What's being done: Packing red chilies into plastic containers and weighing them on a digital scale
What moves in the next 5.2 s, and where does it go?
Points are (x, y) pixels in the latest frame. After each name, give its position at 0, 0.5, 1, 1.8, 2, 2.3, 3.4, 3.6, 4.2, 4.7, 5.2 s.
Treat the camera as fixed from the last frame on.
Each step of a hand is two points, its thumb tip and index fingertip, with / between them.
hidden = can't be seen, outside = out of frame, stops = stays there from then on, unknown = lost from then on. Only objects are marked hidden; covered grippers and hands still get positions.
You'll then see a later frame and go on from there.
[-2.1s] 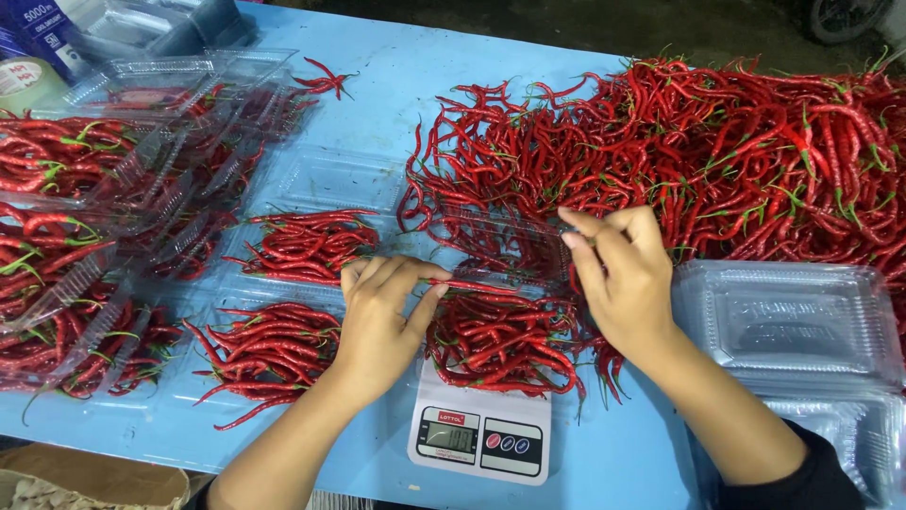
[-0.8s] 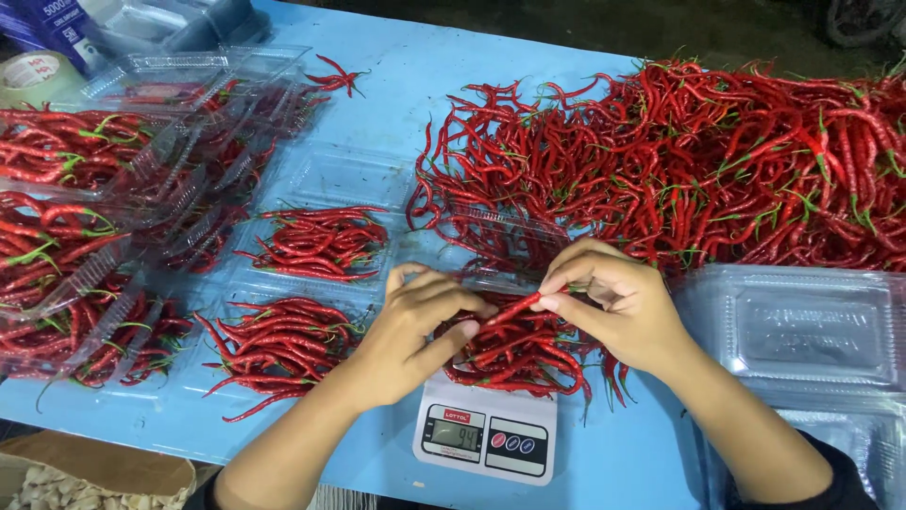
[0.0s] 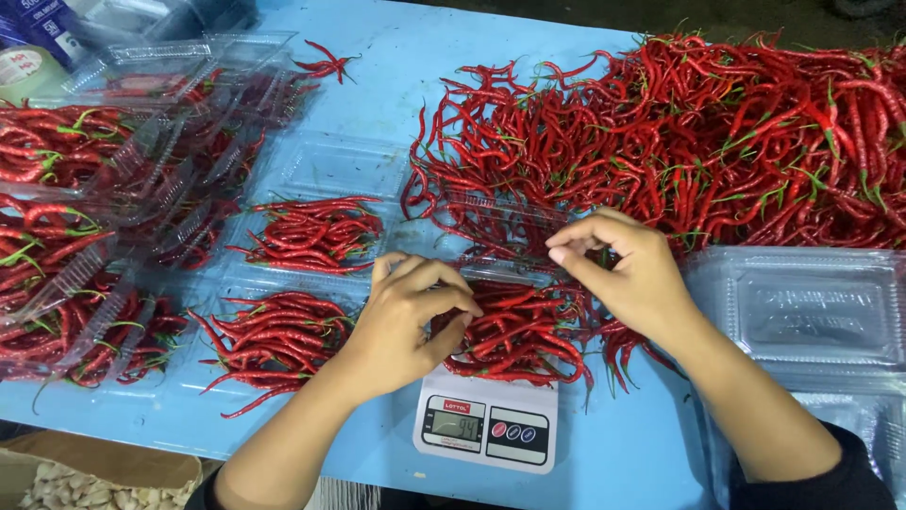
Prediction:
red chili: hidden hidden hidden hidden (616, 175) (600, 166) (471, 303) (470, 302) hidden hidden hidden
left hand: (468, 320)/(471, 317) (435, 291)/(450, 282) (460, 309)/(466, 304) (451, 296)/(459, 290) (453, 297)/(461, 291) (453, 295)/(461, 290) (409, 256)/(428, 255) (417, 262)/(425, 254) (431, 273)/(432, 253) (416, 265)/(418, 245) (406, 273)/(409, 272)
right hand: (556, 256)/(550, 244) (536, 302)/(526, 293) (540, 288)/(527, 286) (612, 218)/(613, 212) (622, 207)/(619, 191) (611, 203)/(613, 175) (509, 330)/(497, 314) (514, 321)/(504, 314) (577, 250)/(564, 239) (595, 245)/(590, 232) (598, 258)/(601, 263)

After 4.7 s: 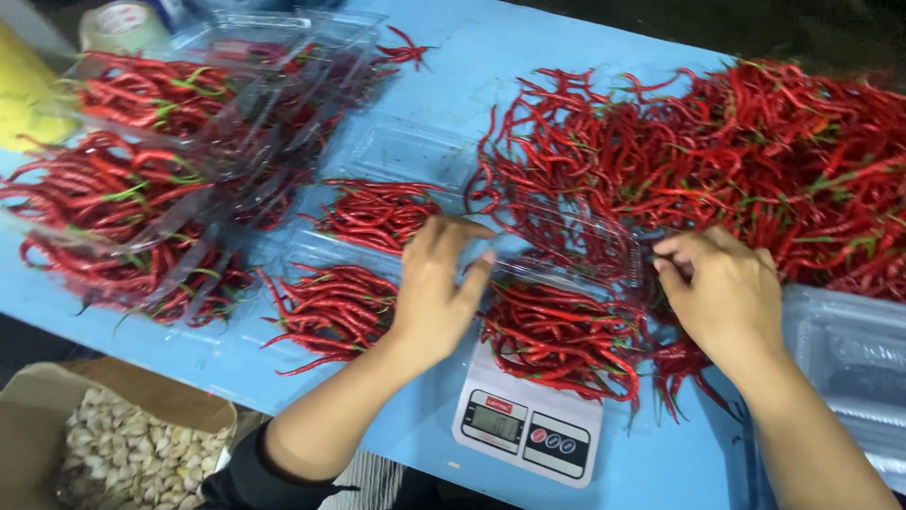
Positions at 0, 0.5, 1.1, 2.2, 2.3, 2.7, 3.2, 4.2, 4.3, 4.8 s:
red chili: hidden hidden hidden hidden hidden hidden hidden (657, 192) (678, 183) (726, 182)
left hand: (489, 258)/(492, 238) (482, 264)/(483, 263) (475, 258)/(477, 258) (486, 263)/(482, 255) (489, 260)/(482, 254) (487, 246)/(478, 232) (480, 256)/(464, 235) (479, 263)/(483, 238) (480, 263)/(486, 241) (484, 263)/(489, 242)
right hand: (664, 266)/(659, 251) (662, 279)/(662, 285) (650, 286)/(653, 285) (648, 284)/(651, 280) (651, 286)/(651, 280) (669, 272)/(661, 272) (689, 244)/(691, 238) (674, 201)/(663, 196) (694, 191)/(693, 182) (724, 212)/(717, 194)

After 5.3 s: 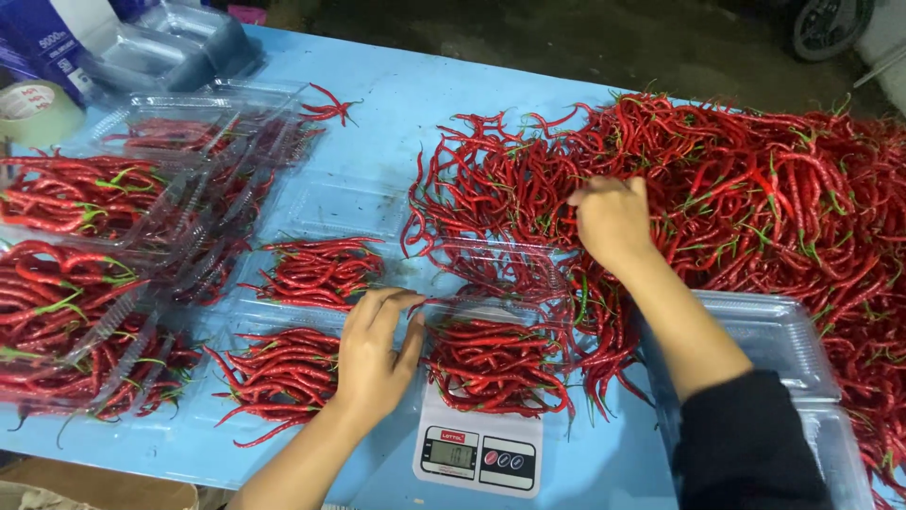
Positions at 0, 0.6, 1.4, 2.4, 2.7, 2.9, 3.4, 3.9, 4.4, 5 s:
clear clamshell container filled with chilies: (498, 350) (498, 350) (498, 350) (498, 350) (498, 350) (498, 350) (500, 348) (458, 254) (365, 184) (360, 194)
red chili: hidden hidden (487, 324) (498, 347) (498, 347) hidden hidden hidden hidden hidden
left hand: (418, 317)/(420, 299) (416, 315)/(422, 303) (414, 315)/(422, 302) (413, 313)/(419, 301) (404, 315)/(407, 297) (409, 331)/(405, 316) (426, 345)/(420, 323) (364, 242)/(362, 226) (297, 164)/(293, 170) (308, 215)/(299, 211)
right hand: (592, 219)/(574, 217) (564, 209)/(565, 208) (510, 337)/(502, 328) (576, 286)/(572, 278) (583, 279)/(581, 270) (611, 284)/(603, 271) (562, 329)/(553, 320) (533, 235)/(522, 221) (419, 188)/(425, 166) (411, 209)/(409, 186)

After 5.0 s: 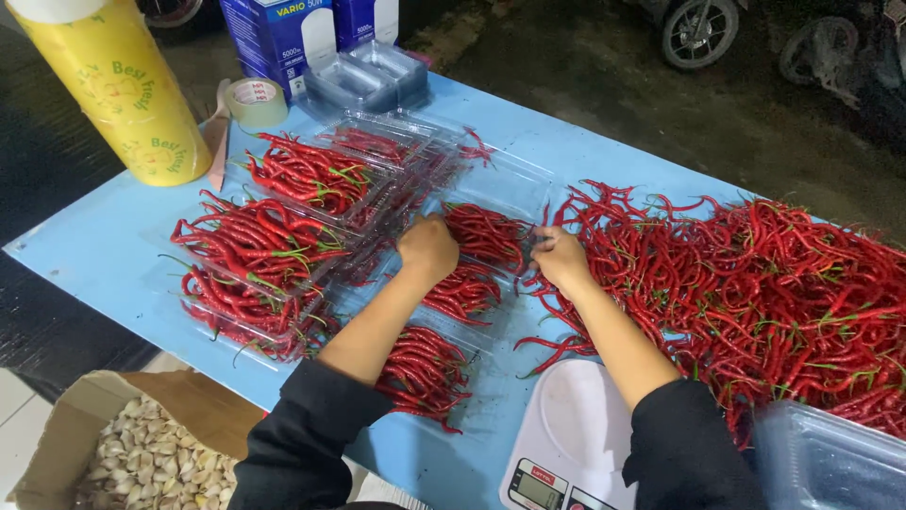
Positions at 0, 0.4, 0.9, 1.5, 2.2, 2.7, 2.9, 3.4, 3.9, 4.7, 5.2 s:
left hand: (441, 236)/(433, 230) (439, 246)/(435, 242) (516, 377)/(502, 349) (515, 383)/(502, 351) (518, 384)/(503, 349) (516, 384)/(500, 347) (514, 384)/(504, 344) (489, 368)/(479, 333) (489, 374)/(478, 342) (490, 372)/(482, 339) (525, 389)/(523, 357)
right hand: (532, 254)/(534, 234) (547, 262)/(539, 249) (531, 275)/(550, 268) (567, 244)/(578, 246) (468, 258)/(474, 250) (472, 264)/(468, 259) (501, 252)/(495, 241) (539, 280)/(540, 265) (526, 266)/(534, 257) (517, 268)/(538, 249) (596, 337)/(595, 305)

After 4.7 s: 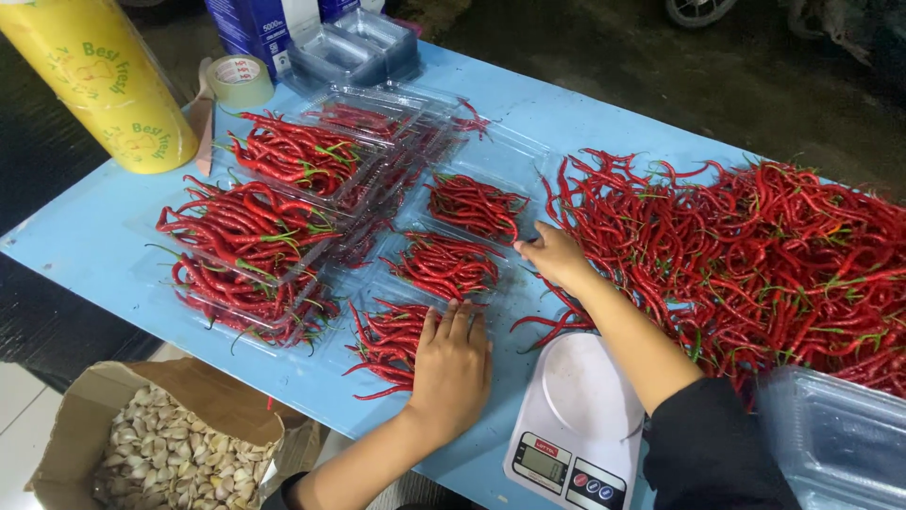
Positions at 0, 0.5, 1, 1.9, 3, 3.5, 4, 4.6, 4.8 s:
empty clear clamshell container: hidden hidden hidden outside (660, 347) stops
empty clear clamshell container: (838, 436) (838, 436) (838, 436) outside (670, 343) (666, 341) stops
left hand: (489, 346)/(480, 313) (524, 362)/(522, 330) (592, 400)/(598, 366) (669, 463)/(673, 428) (604, 324)/(601, 312) (603, 317)/(616, 312) (578, 326)/(597, 319) (580, 319)/(598, 322) (586, 323)/(597, 324)
right hand: (516, 241)/(537, 220) (596, 307)/(595, 276) (739, 348)/(737, 316) outside (651, 437)/(660, 411) (642, 434)/(632, 415) (641, 432)/(629, 412) (640, 438)/(629, 416) (654, 421)/(632, 411)

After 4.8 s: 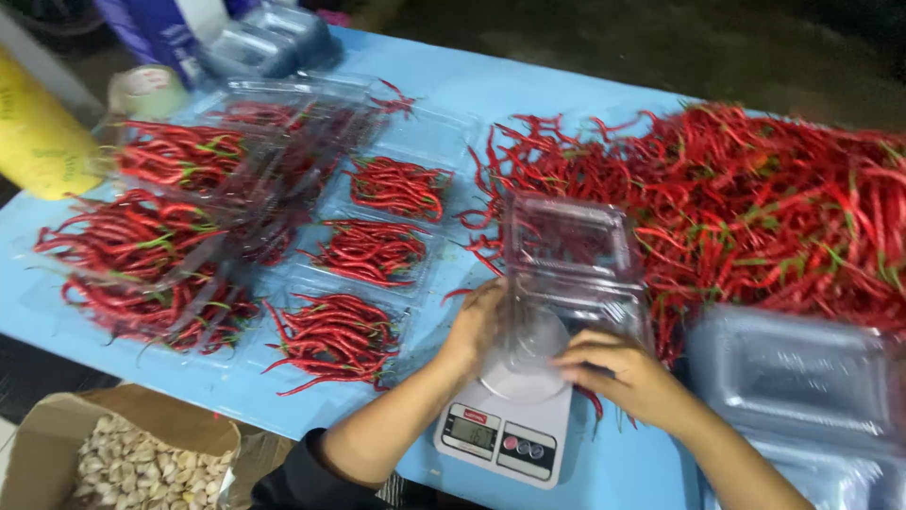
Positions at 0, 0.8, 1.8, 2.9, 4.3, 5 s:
empty clear clamshell container: (572, 295) (589, 276) (555, 273) (588, 310) (546, 314) (532, 307)
empty clear clamshell container: (572, 288) (594, 268) (639, 240) (852, 428) (818, 428) (818, 428)
left hand: (509, 286)/(520, 286) (550, 325)/(538, 257) (529, 321)/(530, 271) (533, 337)/(544, 292) (483, 329)/(473, 266) (471, 334)/(470, 273)
right hand: (568, 373)/(550, 366) (601, 346)/(589, 335) (667, 332)/(657, 324) (733, 436)/(746, 338) (659, 328)/(668, 289) (599, 204)/(609, 211)

